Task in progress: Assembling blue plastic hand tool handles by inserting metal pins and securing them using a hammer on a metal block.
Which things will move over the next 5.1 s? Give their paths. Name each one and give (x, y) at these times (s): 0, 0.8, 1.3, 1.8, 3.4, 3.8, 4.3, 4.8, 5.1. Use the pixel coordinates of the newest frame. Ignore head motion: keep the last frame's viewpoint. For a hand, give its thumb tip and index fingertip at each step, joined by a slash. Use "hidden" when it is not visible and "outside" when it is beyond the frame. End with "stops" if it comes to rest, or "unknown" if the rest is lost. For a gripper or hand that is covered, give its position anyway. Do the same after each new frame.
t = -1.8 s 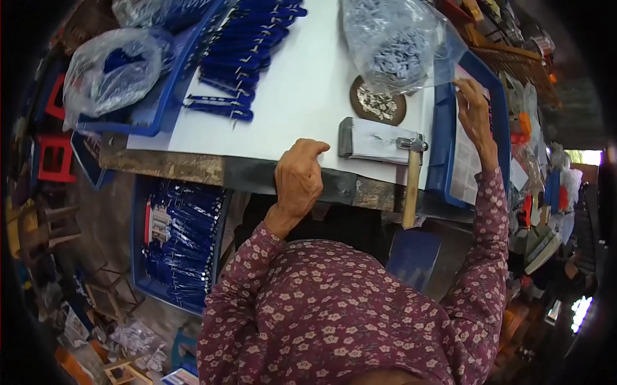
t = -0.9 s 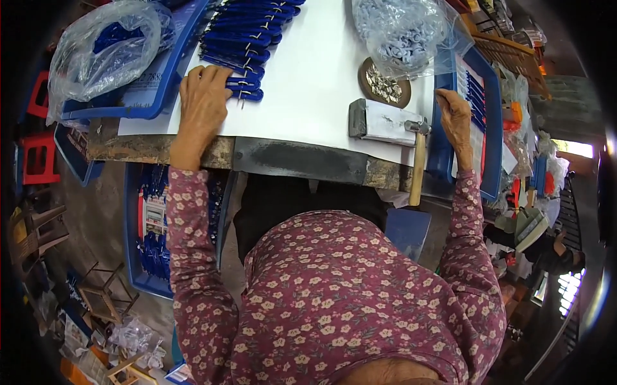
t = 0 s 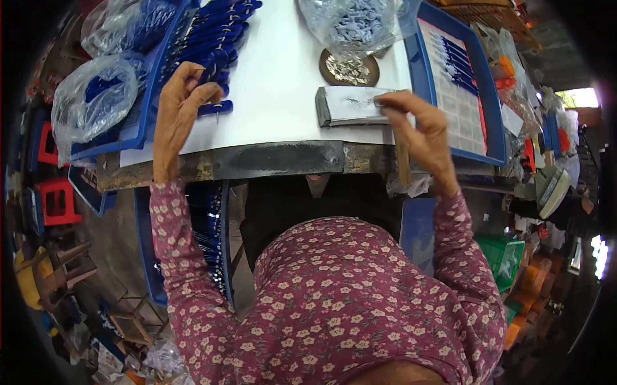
blue plastic drawing compass: (208, 75) (360, 137) (352, 134) (347, 130) (353, 135) (352, 133) (350, 133) (344, 119) (344, 91)
left hand: (215, 86)/(208, 84) (367, 148)/(369, 147) (359, 146)/(362, 145) (353, 142)/(356, 139) (357, 147)/(359, 146) (357, 145)/(360, 144) (356, 145)/(359, 144) (350, 132)/(353, 131) (350, 106)/(347, 104)
right hand: (388, 112)/(380, 100) (375, 116)/(363, 111) (362, 119)/(351, 116) (355, 115)/(345, 112) (354, 120)/(357, 133) (348, 127)/(348, 122) (347, 126)/(348, 118) (352, 124)/(349, 107) (366, 112)/(357, 101)

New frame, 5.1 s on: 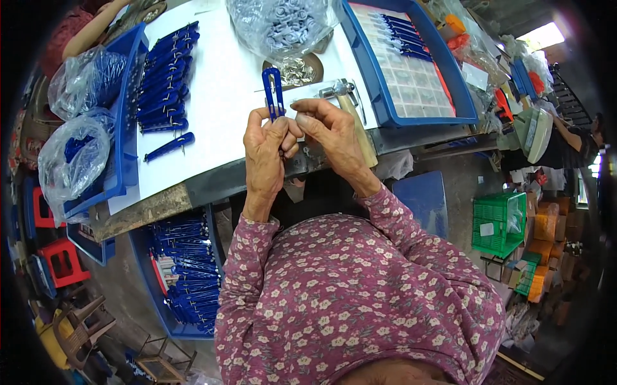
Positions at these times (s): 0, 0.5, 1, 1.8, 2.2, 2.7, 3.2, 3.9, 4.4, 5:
blue plastic drawing compass: (276, 102) (283, 91) (287, 90) (220, 75) (218, 75) (222, 76) (257, 90) (269, 103) (273, 102) (268, 102)
left hand: (284, 117)/(282, 115) (291, 104)/(286, 103) (294, 105)/(289, 103) (228, 79)/(223, 79) (225, 79)/(222, 79) (228, 80)/(225, 79) (262, 101)/(260, 99) (274, 114)/(272, 111) (277, 114)/(275, 112) (271, 114)/(269, 112)
right hand: (302, 117)/(295, 107) (312, 114)/(304, 109) (316, 106)/(308, 101) (267, 112)/(264, 105) (266, 112)/(264, 104) (267, 114)/(263, 106) (273, 68)/(263, 78) (265, 94)/(267, 88) (270, 85)/(269, 93) (268, 88)/(273, 62)

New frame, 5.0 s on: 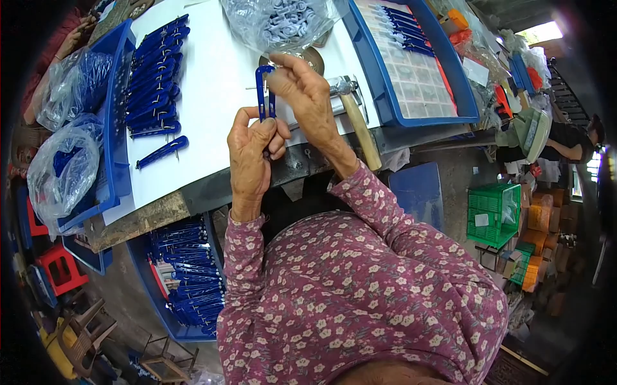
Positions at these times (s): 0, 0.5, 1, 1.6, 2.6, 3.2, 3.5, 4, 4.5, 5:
blue plastic drawing compass: (267, 105) (268, 106) (266, 105) (258, 66) (301, 58) (323, 67) (321, 58) (336, 64) (334, 77) (333, 101)
left hand: (271, 118)/(268, 115) (272, 117)/(270, 115) (270, 116)/(269, 115) (268, 77)/(265, 75) (306, 65)/(303, 60) (319, 74)/(314, 65) (296, 77)/(299, 58) (318, 85)/(322, 93) (334, 92)/(338, 94) (327, 103)/(329, 114)
right hand: (266, 90)/(271, 61) (267, 81)/(269, 56) (258, 87)/(263, 60) (289, 63)/(280, 56) (319, 66)/(308, 66) (334, 70)/(325, 74) (343, 84)/(342, 86) (374, 49)/(356, 28) (351, 96)/(349, 79) (335, 107)/(345, 106)

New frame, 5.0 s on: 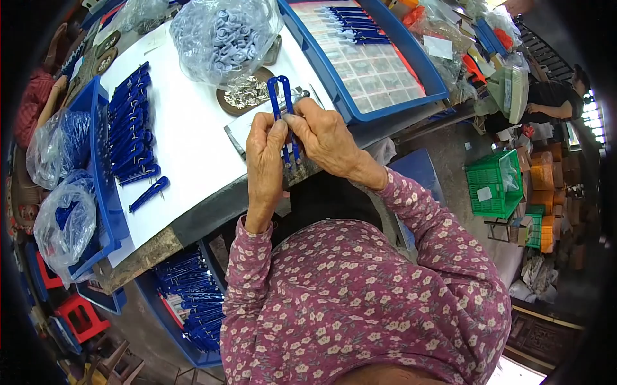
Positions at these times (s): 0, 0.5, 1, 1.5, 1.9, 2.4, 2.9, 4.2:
blue plastic drawing compass: (284, 116) (285, 124) (285, 126) (288, 135) (291, 137) (290, 138) (286, 139) (272, 143)
left hand: (278, 120)/(284, 128) (279, 126)/(287, 133) (281, 128)/(288, 135) (282, 133)/(291, 137) (299, 145)/(297, 141) (297, 145)/(294, 143) (291, 146)/(290, 143) (279, 149)/(277, 147)
right hand: (286, 121)/(297, 117) (287, 124)/(295, 128) (290, 120)/(295, 138) (292, 126)/(297, 144) (296, 131)/(302, 146) (290, 109)/(289, 130) (282, 120)/(288, 131) (268, 128)/(274, 135)

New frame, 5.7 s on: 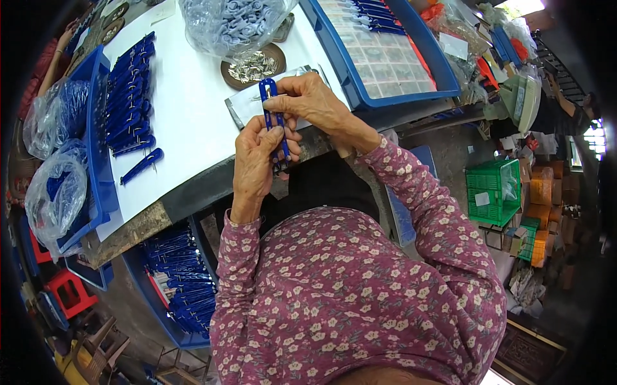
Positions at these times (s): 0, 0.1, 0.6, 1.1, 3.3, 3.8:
blue plastic drawing compass: (274, 120) (271, 122) (270, 124) (270, 125) (251, 89) (275, 113)
small metal clip: hidden hidden hidden hidden (278, 24) (290, 58)
left hand: (278, 123)/(283, 122) (277, 126)/(281, 123) (273, 127)/(277, 129) (273, 132)/(280, 134) (260, 98)/(263, 96) (279, 114)/(282, 113)
right hand: (270, 101)/(275, 110) (272, 99)/(276, 109) (280, 54)/(278, 51) (287, 28)/(287, 26) (276, 16)/(274, 20) (302, 54)/(290, 58)

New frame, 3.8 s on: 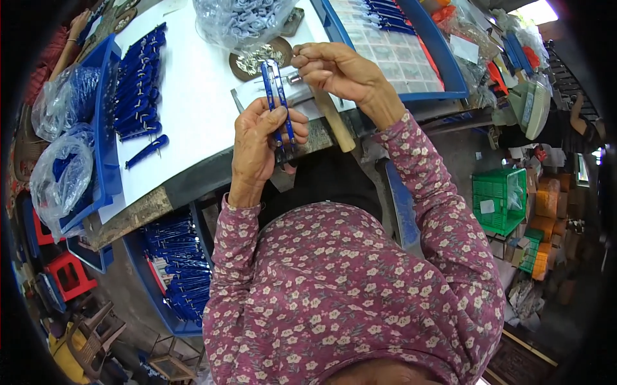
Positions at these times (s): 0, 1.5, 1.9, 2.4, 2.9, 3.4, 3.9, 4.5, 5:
blue plastic drawing compass: (278, 104) (280, 112) (283, 115) (287, 117) (288, 119) (291, 120) (289, 120) (286, 123) (287, 126)
small metal clip: (295, 51) (300, 62) (295, 67) (288, 75) (280, 78) (282, 80) (281, 81) hidden hidden
left hand: (281, 105)/(285, 104) (286, 119)/(291, 117) (289, 120)/(293, 120) (292, 122)/(296, 123) (292, 121)/(297, 121) (294, 122)/(300, 123) (294, 121)/(298, 124) (290, 125)/(296, 126) (290, 128)/(297, 127)
right hand: (307, 48)/(295, 51) (311, 58)/(300, 61) (304, 61)/(295, 65) (292, 69)/(289, 71) (284, 75)/(284, 75) (286, 75)/(286, 75) (286, 77)/(287, 75) (282, 91)/(281, 83) (281, 92)/(276, 87)

